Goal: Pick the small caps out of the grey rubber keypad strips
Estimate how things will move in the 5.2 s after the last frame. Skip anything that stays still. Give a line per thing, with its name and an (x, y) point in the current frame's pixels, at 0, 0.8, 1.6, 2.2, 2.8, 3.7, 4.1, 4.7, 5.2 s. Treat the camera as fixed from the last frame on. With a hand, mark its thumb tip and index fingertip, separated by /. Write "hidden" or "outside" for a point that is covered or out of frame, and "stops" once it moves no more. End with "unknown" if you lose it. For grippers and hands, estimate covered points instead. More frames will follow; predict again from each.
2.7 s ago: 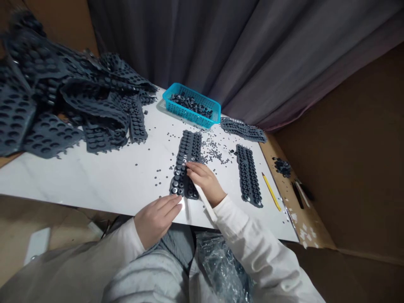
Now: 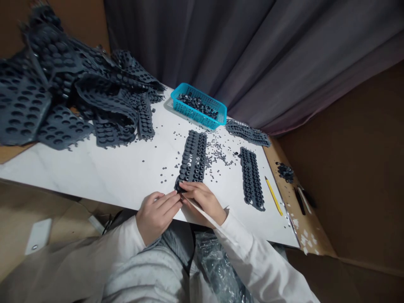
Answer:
thin white stick tool: (205, 215) (208, 229) (205, 229) (214, 210) (207, 216) (208, 207) (215, 190) (207, 203) (213, 183)
right hand: (184, 199)/(181, 198) (183, 201)/(182, 201) (184, 201)/(180, 198) (192, 190)/(190, 188) (186, 189)/(183, 188) (186, 185)/(183, 185) (193, 176)/(190, 175) (190, 175)/(185, 175) (191, 174)/(188, 173)

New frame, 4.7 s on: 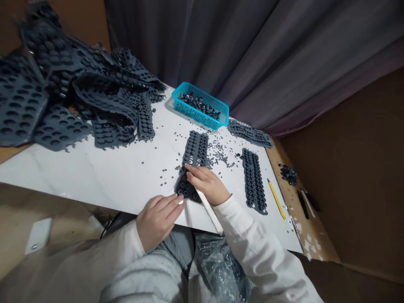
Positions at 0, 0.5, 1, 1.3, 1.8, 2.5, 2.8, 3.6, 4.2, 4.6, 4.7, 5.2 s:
thin white stick tool: (208, 208) (215, 187) (215, 188) (209, 195) (218, 175) (208, 190) (209, 186) (212, 179) (209, 188) (214, 174) (215, 175) (210, 181)
right hand: (190, 178)/(185, 178) (192, 177)/(188, 176) (192, 177)/(188, 176) (188, 179)/(186, 177) (197, 165)/(194, 164) (190, 173)/(188, 172) (190, 172)/(188, 171) (193, 167)/(190, 167) (191, 169)/(188, 169) (196, 162)/(192, 161) (194, 164)/(192, 164) (194, 160)/(190, 159)

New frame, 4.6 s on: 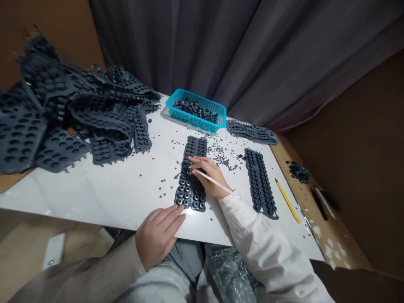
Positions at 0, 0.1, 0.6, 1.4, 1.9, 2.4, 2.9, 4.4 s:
thin white stick tool: (213, 181) (214, 183) (211, 188) (209, 183) (211, 169) (210, 172) (218, 170) (214, 166)
right hand: (193, 170)/(190, 169) (192, 173)/(189, 172) (192, 168)/(188, 167) (191, 164)/(187, 165) (192, 163)/(189, 162) (193, 157)/(189, 159) (197, 165)/(194, 164) (200, 151)/(196, 151)

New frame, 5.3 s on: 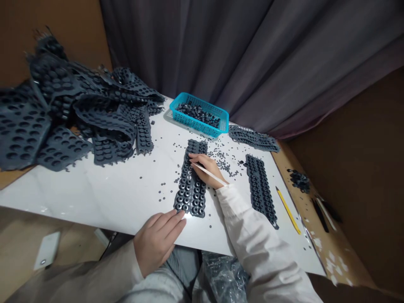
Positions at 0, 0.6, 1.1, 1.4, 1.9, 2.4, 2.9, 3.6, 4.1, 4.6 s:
thin white stick tool: (210, 174) (207, 175) (214, 164) (210, 166) (210, 169) (214, 166) (214, 164) (220, 158) (218, 160) (214, 164)
right hand: (193, 164)/(190, 164) (193, 157)/(189, 158) (196, 159)/(194, 158) (192, 161)/(190, 161) (196, 152)/(192, 152) (197, 160)/(195, 160) (198, 159)/(195, 159) (204, 149)/(200, 149) (199, 152)/(197, 152) (197, 156)/(195, 155)

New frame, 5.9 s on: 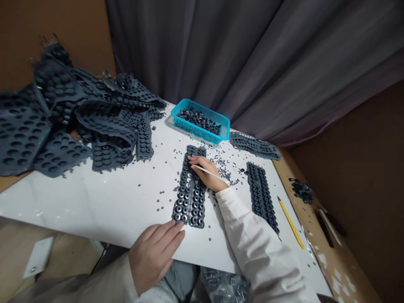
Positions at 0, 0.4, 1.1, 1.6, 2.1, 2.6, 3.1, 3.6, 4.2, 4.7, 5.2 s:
thin white stick tool: (210, 173) (211, 169) (210, 165) (216, 161) (214, 160) (214, 159) (205, 171) (213, 161) (210, 166) (217, 157) (213, 157)
right hand: (192, 166)/(189, 166) (196, 156)/(192, 155) (195, 153)/(192, 154) (197, 157)/(195, 157) (200, 149)/(198, 150) (194, 155)/(192, 155) (190, 159)/(188, 158) (197, 151)/(196, 149) (195, 154)/(193, 155) (202, 148)/(200, 147) (197, 154)/(195, 154)

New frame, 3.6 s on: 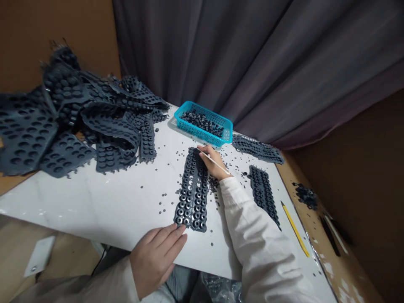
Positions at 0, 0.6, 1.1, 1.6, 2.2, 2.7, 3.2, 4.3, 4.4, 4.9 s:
thin white stick tool: (215, 163) (213, 169) (220, 160) (216, 160) (218, 157) (211, 159) (208, 168) (206, 163) (208, 158) (209, 156)
right hand: (200, 153)/(198, 152) (198, 157)/(195, 157) (204, 150)/(202, 149) (199, 156)/(197, 156) (202, 148)/(199, 148) (195, 156)/(192, 154) (192, 155)/(189, 153) (193, 150)/(192, 148) (195, 147)/(194, 145) (192, 151)/(190, 151)

